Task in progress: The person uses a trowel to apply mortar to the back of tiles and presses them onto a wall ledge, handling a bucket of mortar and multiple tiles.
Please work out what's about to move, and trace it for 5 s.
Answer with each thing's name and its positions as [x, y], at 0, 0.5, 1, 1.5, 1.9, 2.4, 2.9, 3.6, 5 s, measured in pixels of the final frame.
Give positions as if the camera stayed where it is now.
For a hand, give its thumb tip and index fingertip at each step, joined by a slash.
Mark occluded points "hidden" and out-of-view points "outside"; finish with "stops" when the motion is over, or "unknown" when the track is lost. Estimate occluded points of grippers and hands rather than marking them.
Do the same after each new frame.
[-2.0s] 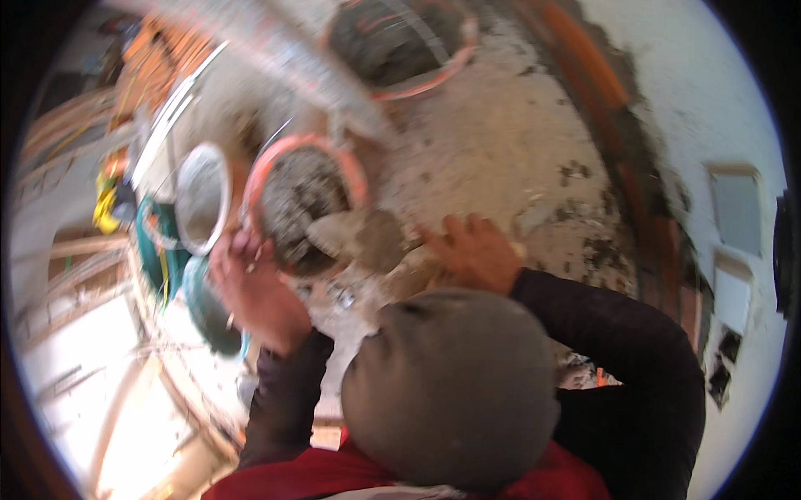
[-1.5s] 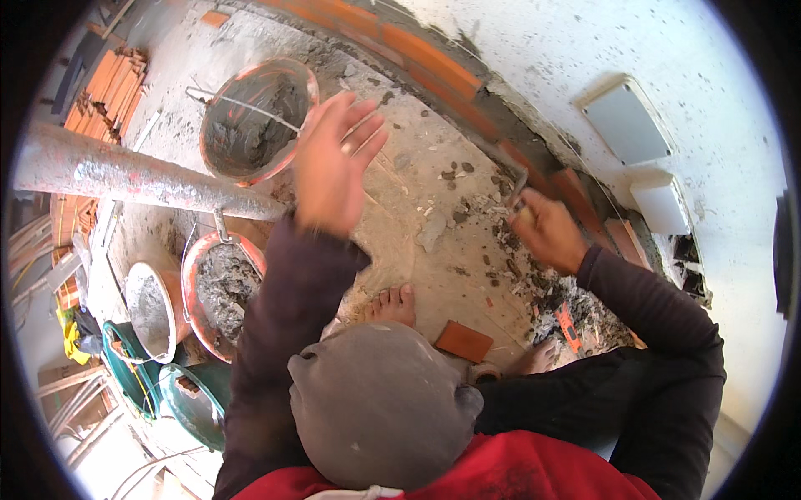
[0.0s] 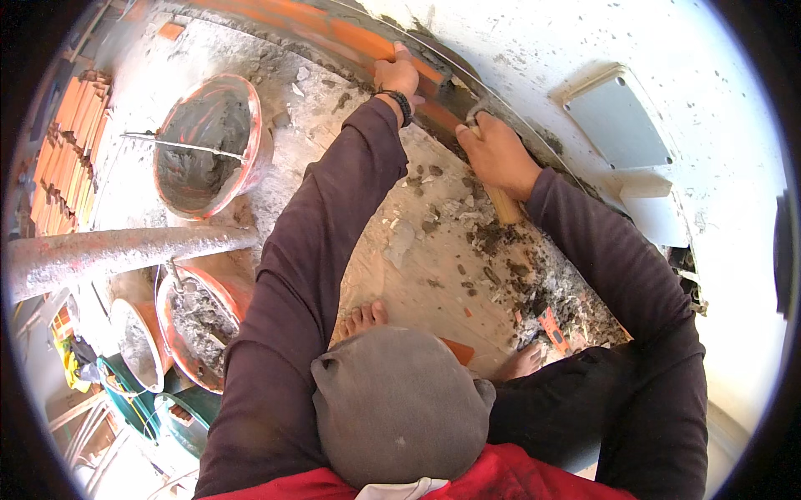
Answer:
steel trowel with wooden handle: [478, 110] [479, 110] [468, 108] [460, 102] [461, 104] [463, 101] [414, 40] [418, 47] [435, 65]
long terracotta tile with ribbed back: [392, 54] [386, 53] [379, 50] [376, 53] [377, 54] [380, 54] [375, 46] [371, 45] [365, 112]
left hand: [398, 45]/[394, 61] [397, 46]/[399, 61] [389, 45]/[397, 59] [363, 43]/[369, 54] [352, 46]/[361, 54] [358, 44]/[357, 52] [366, 41]/[368, 51] [360, 34]/[353, 52] [325, 101]/[360, 82]
right hand: [459, 130]/[474, 138] [462, 130]/[476, 140] [457, 129]/[474, 135] [451, 124]/[468, 126] [448, 134]/[465, 132] [450, 131]/[469, 133] [398, 77]/[420, 78] [412, 82]/[424, 91] [436, 114]/[456, 112]

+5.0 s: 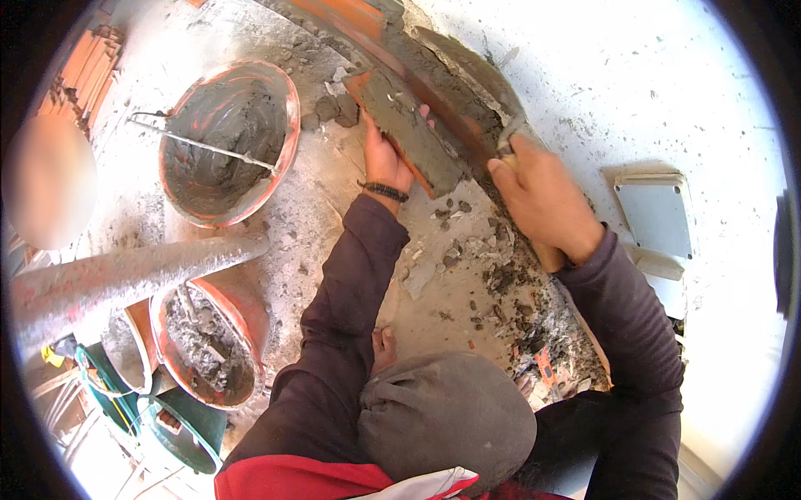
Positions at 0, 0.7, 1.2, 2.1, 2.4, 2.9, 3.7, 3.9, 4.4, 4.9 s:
steel trowel with wooden handle: [503, 110] [424, 139] [382, 112] [396, 165] [415, 260] [356, 428] [264, 489] [266, 498] [287, 494] [287, 496]
long terracotta tile with ribbed back: [405, 132] [338, 330] [309, 453] [279, 486] [265, 497] outside outside stops
left hand: [363, 111]/[401, 97] [284, 312]/[328, 274] [255, 465]/[260, 419] outside/[221, 474] outside outside outside outside outside outside
right hand: [496, 164]/[511, 163] [430, 162]/[440, 180] [392, 126]/[403, 128] [418, 176]/[429, 186] [457, 263]/[456, 264] [403, 436]/[407, 423] [282, 492]/[267, 491] outside outside/[304, 497] outside/[305, 498]

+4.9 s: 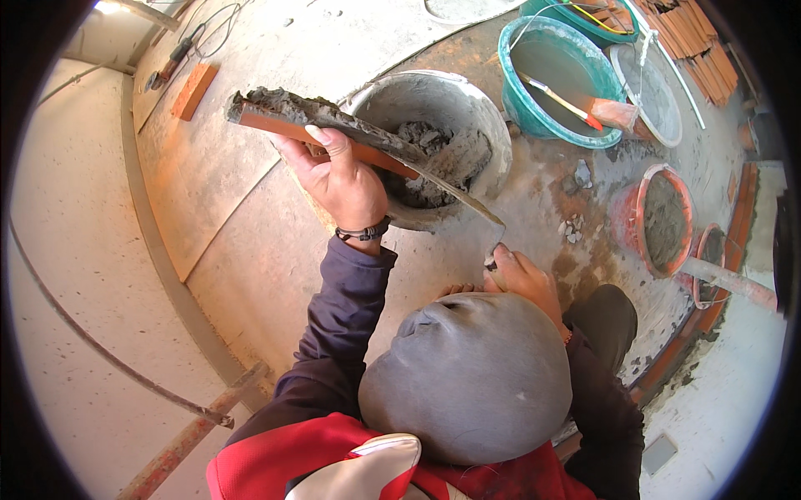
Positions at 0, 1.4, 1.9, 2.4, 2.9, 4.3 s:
steel trowel with wooden handle: [486, 212] [473, 224] [496, 206] [520, 213] [501, 232] [467, 217]
long terracotta tile with ribbed back: [328, 132] [344, 138] [326, 146] [368, 150] [395, 195] [390, 209]
left hand: [327, 126]/[279, 114] [328, 145]/[328, 126] [318, 152]/[277, 140] [307, 124]/[346, 89] [325, 140]/[395, 126] [332, 143]/[394, 137]
right hand: [491, 280]/[493, 250] [478, 292]/[479, 270] [490, 279]/[497, 251] [532, 273]/[537, 248] [540, 273]/[538, 251] [487, 277]/[488, 251]

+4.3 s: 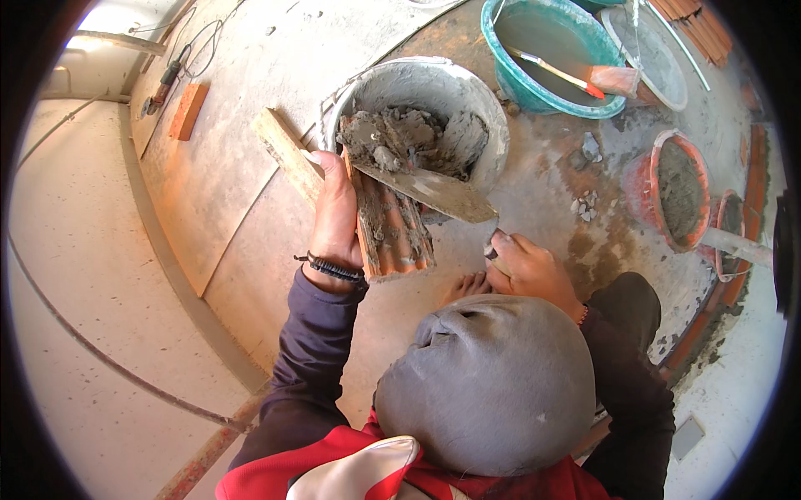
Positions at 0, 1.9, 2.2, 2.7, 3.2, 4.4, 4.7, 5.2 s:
steel trowel with wooden handle: [468, 205] [486, 167] [525, 208] [509, 253] [477, 234] [512, 140] [524, 201] [492, 177]
long terracotta tile with ribbed back: [386, 206] [366, 203] [360, 196] [390, 174] [378, 193] [371, 212] [359, 187] [365, 160]
left hand: [316, 147]/[382, 132] [327, 169]/[376, 157] [333, 165]/[375, 154] [373, 143]/[406, 135] [368, 169]/[390, 156] [351, 183]/[391, 171] [307, 160]/[352, 145] [317, 142]/[369, 121]
right hand: [495, 267]/[494, 239] [510, 206]/[512, 231] [563, 243]/[568, 267] [529, 302]/[546, 282] [512, 285]/[523, 266] [524, 199]/[534, 199] [554, 234]/[569, 261] [536, 224]/[536, 204]

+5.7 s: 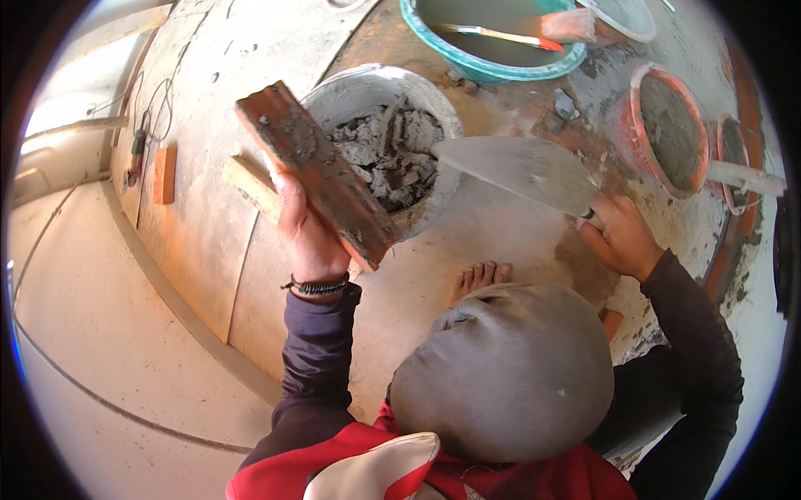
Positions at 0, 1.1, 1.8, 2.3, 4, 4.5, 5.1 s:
steel trowel with wooden handle: [553, 181] [674, 324] [656, 294] [704, 302] [695, 332] [692, 336] [704, 315]
long terracotta tile with ribbed back: [318, 175] [570, 145] [564, 159] stops
left hand: [276, 179]/[307, 145] [559, 170]/[549, 126] [485, 149]/[462, 154] [542, 159]/[501, 153] [549, 235]/[551, 228] [573, 249]/[558, 244] [579, 259]/[570, 253]
right hand: [592, 228]/[594, 211] [658, 376]/[662, 377] [641, 327]/[636, 329] [693, 309]/[687, 305] [686, 348]/[680, 346] [682, 350]/[675, 351] [696, 353]/[691, 348]

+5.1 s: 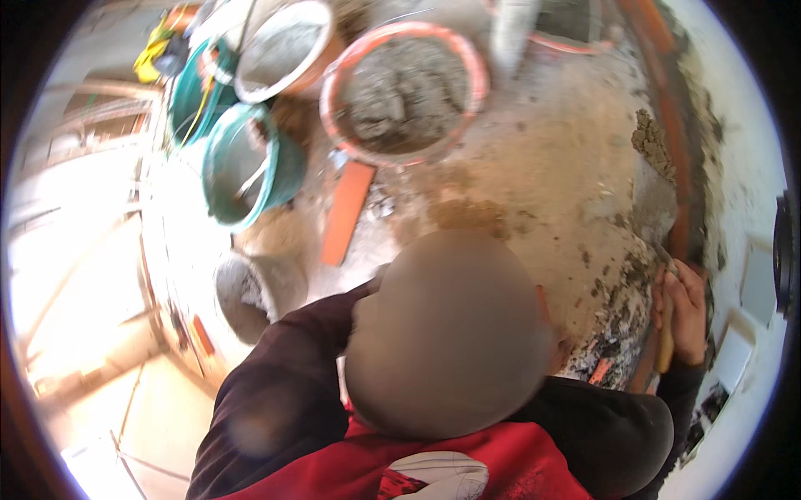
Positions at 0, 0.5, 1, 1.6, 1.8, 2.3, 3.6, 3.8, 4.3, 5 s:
steel trowel with wooden handle: [653, 215] [235, 248] [385, 163] [664, 105] [666, 109] [677, 147] [668, 236] [673, 242] [676, 233] [649, 214]
left hand: [464, 262]/[456, 260] [467, 266]/[467, 263] [448, 278]/[445, 278] [442, 267]/[438, 269] [439, 268]/[434, 270] [433, 264]/[428, 266] [429, 259]/[421, 262] stops
right hand: [668, 276]/[659, 272] [287, 247]/[280, 242] [476, 223]/[473, 203] [663, 120]/[661, 138] [663, 124]/[660, 142] [674, 165]/[665, 185] [662, 263]/[652, 282] [668, 269]/[658, 288] [671, 256]/[663, 270] [652, 234]/[643, 256]

